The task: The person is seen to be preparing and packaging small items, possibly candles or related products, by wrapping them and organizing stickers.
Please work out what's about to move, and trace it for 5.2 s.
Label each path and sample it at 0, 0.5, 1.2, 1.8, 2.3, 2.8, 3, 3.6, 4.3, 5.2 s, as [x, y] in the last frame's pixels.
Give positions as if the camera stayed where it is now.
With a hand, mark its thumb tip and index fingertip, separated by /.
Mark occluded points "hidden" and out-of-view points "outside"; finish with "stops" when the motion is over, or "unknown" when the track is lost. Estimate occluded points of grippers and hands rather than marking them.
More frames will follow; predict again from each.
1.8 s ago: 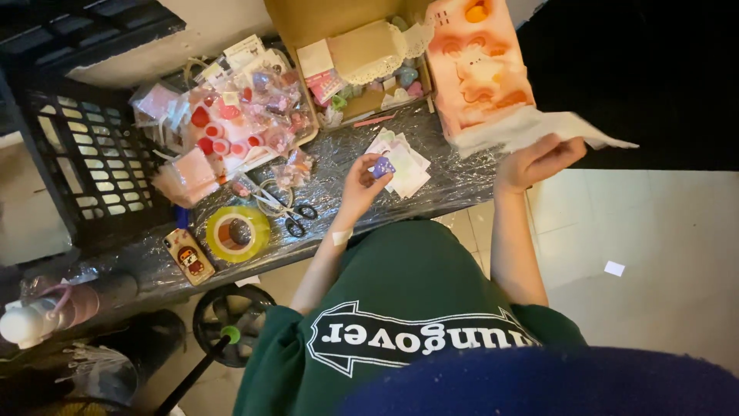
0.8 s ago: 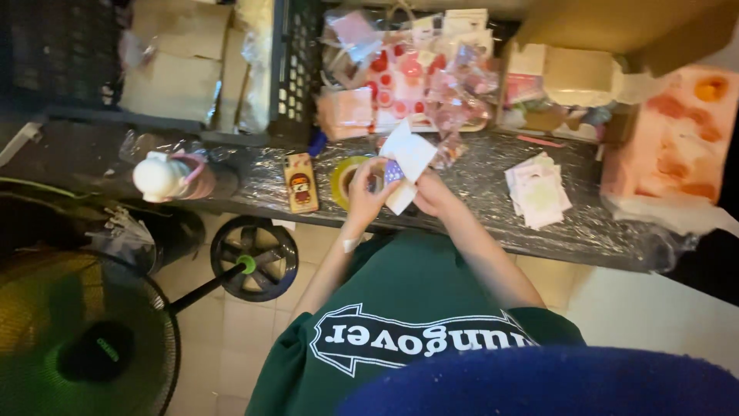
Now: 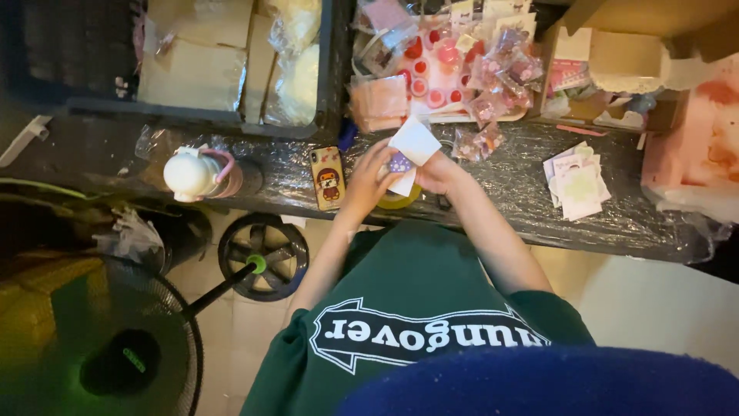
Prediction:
small purple patterned candle: [400, 163] [380, 156] [352, 172] [361, 154] [389, 137] [394, 125] [392, 128] hidden hidden [370, 121]
white tissue: [413, 148] [413, 148] [390, 176] stops
small pink plastic bag: hidden hidden hidden hidden hidden hidden hidden hidden [416, 6] [380, 139]
left hand: [400, 176]/[393, 149] [386, 167]/[373, 146] [359, 182]/[343, 165] [368, 165]/[353, 143] [393, 147]/[387, 119] [400, 135]/[386, 109] [398, 136]/[384, 112] [393, 131]/[382, 112] [391, 130]/[382, 117] [362, 129]/[372, 118]
right hand: [406, 142]/[393, 142] [415, 147]/[414, 129] [387, 182]/[391, 176] [392, 115]/[386, 95] [392, 109]/[395, 106] [383, 85]/[381, 77] [376, 74]/[374, 68] [383, 62]/[381, 56] outside [372, 153]/[375, 126]

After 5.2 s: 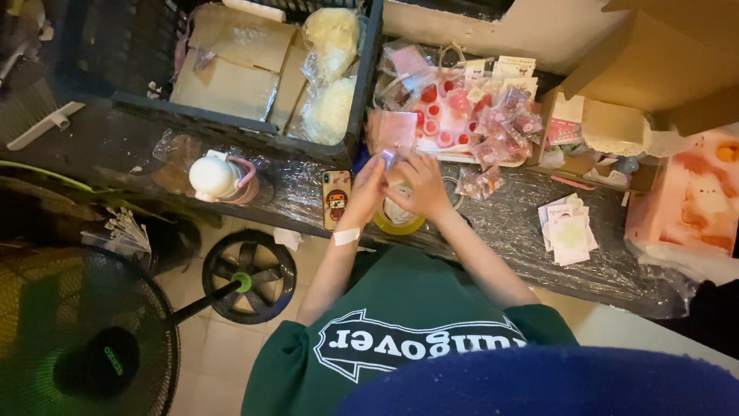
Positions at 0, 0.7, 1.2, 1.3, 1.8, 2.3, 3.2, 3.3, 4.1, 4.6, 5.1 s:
small purple patterned candle: [387, 156] [416, 164] [411, 166] [409, 168] [412, 169] [413, 182] hidden hidden hidden hidden hidden
small pink plastic bag: [396, 173] [395, 185] [395, 190] [396, 190] [395, 186] [400, 193] [402, 186] [403, 184] stops
left hand: [379, 162]/[388, 154] [390, 174]/[383, 152] [405, 181]/[377, 144] [406, 182]/[378, 146] [411, 186]/[381, 147] [418, 197]/[401, 155] [401, 175]/[384, 149] [394, 172]/[389, 157] [392, 172]/[391, 174] [395, 176]/[397, 173] [403, 180]/[399, 175]
right hand: [389, 185]/[395, 162] [417, 172]/[425, 164] [412, 173]/[419, 167] [411, 174]/[419, 168] [409, 177]/[421, 173] [417, 192]/[423, 180] [414, 178]/[415, 174] [417, 177]/[417, 174] [420, 174]/[421, 169] [422, 177]/[422, 175] [426, 176]/[422, 174]

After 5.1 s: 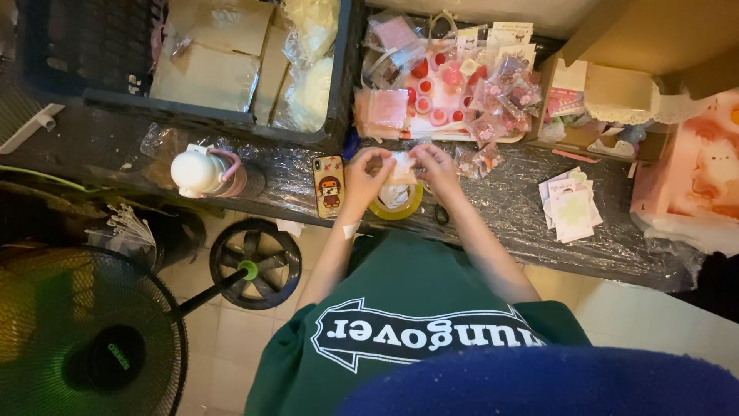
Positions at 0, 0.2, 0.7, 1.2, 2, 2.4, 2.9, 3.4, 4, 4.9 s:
small pink plastic bag: [401, 168] [399, 166] [408, 158] [484, 156] [503, 164] stops
left hand: [391, 161]/[388, 155] [390, 160]/[386, 153] [398, 162]/[392, 143] [395, 162]/[395, 151] [385, 202]/[382, 195] [413, 189]/[410, 180] [515, 195]/[520, 188] [515, 195]/[515, 187] [548, 186]/[550, 178] [524, 182]/[522, 172]
right hand: [417, 155]/[413, 154] [403, 166]/[409, 153] [414, 173]/[423, 143] [501, 164]/[510, 154] [417, 196]/[415, 190] [518, 189]/[521, 183] [620, 182]/[625, 177] [623, 139]/[655, 131] [622, 139]/[617, 136] [628, 142]/[623, 140]

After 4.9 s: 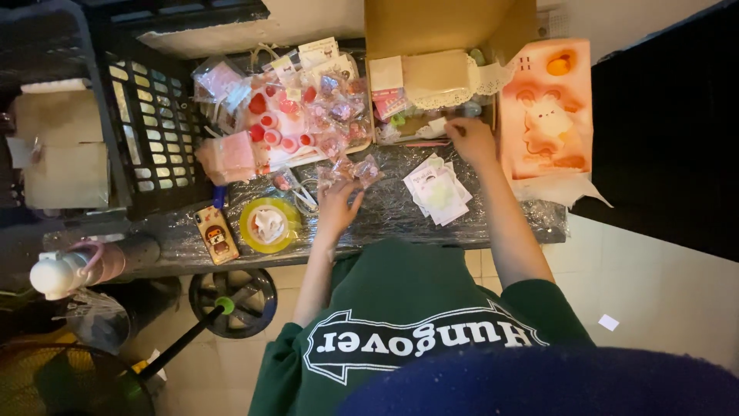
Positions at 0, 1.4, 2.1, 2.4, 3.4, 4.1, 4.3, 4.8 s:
white tissue: [269, 224] [272, 229] [324, 233] [342, 219] [352, 210] [354, 217] [354, 222] [353, 228]
small light blue candle: hidden [365, 167] [324, 222] [337, 228] hidden [360, 215] [360, 219] [360, 224]
left hand: [362, 194]/[359, 185] [239, 226]/[233, 221] [322, 221]/[323, 209] [336, 215]/[340, 206] [341, 203]/[349, 195] [352, 218]/[349, 196] [352, 221]/[353, 201] [352, 229]/[353, 209]
right hand: [451, 122]/[450, 120] [364, 176]/[369, 152] [330, 236]/[324, 213] [341, 244]/[333, 220] [349, 233]/[340, 202] [359, 231]/[344, 200] [359, 233]/[342, 203] [358, 239]/[348, 209]

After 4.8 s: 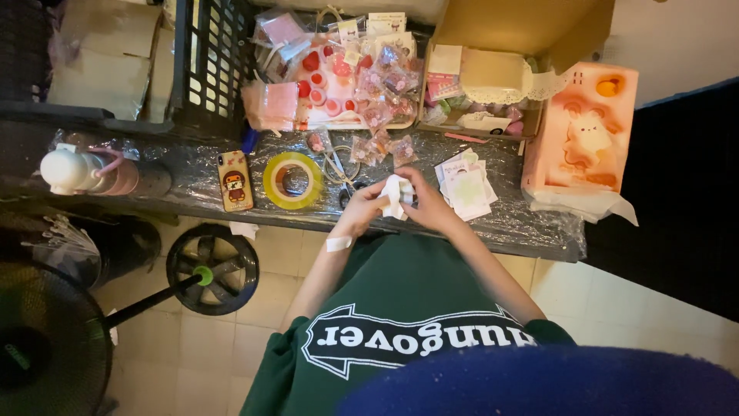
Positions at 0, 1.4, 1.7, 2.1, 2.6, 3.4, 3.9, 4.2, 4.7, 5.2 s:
white tissue: [395, 196] [356, 195] [336, 199] [328, 195] [301, 172] [293, 181] stops
small light blue candle: [406, 191] [351, 192] [322, 191] [283, 196] [228, 188] [242, 179] [269, 140] [275, 130] [282, 123] [281, 124]
pack of pink plastic bags: [271, 105] [271, 105] [271, 105] [271, 105] [271, 105] [271, 105] [264, 106] [260, 105] [260, 100] [256, 99]
left hand: [391, 198]/[395, 180] [338, 196]/[339, 184] [315, 203]/[313, 178] [287, 210]/[280, 188] [234, 194]/[218, 180] [250, 187]/[236, 171] [273, 146]/[262, 126] [281, 141]/[266, 114] [285, 130]/[275, 116] [285, 129]/[269, 109]
right hand: [400, 205]/[399, 173] [344, 199]/[353, 172] [325, 205]/[327, 177] [318, 197]/[321, 192] [295, 174]/[295, 168] [287, 192]/[287, 190] [280, 110]/[268, 92] [275, 110]/[279, 107] [243, 75]/[248, 74] [251, 66]/[250, 59]

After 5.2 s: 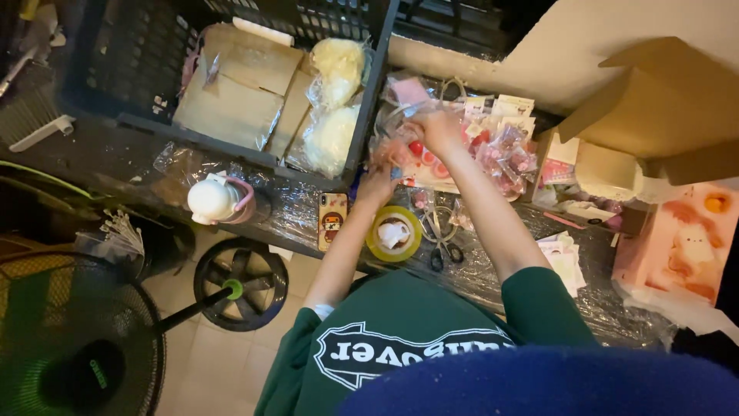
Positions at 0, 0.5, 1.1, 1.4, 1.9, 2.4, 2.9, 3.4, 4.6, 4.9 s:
small light blue candle: [396, 173] [395, 176] [396, 184] [399, 194] [413, 199] [406, 201] [401, 211] [403, 213] hidden hidden
small pink plastic bag: hidden [425, 114] [421, 188] [397, 216] [398, 223] [395, 231] [393, 237] [393, 232] [395, 218] [395, 219]
left hand: [400, 179]/[387, 156] [400, 186]/[389, 162] [388, 192]/[397, 177] [396, 205]/[395, 188] [391, 216]/[399, 200] [398, 219]/[364, 174] [403, 229]/[384, 188] [401, 223]/[386, 191] [387, 208]/[380, 188] [391, 209]/[386, 193]
right hand: [408, 126]/[408, 120] [432, 104]/[432, 103] [392, 214]/[400, 201] [400, 216]/[407, 187] [411, 209]/[422, 195] [410, 205]/[415, 197] [405, 215]/[416, 206] [399, 223]/[411, 203] [408, 211]/[417, 190] [408, 207]/[407, 199]

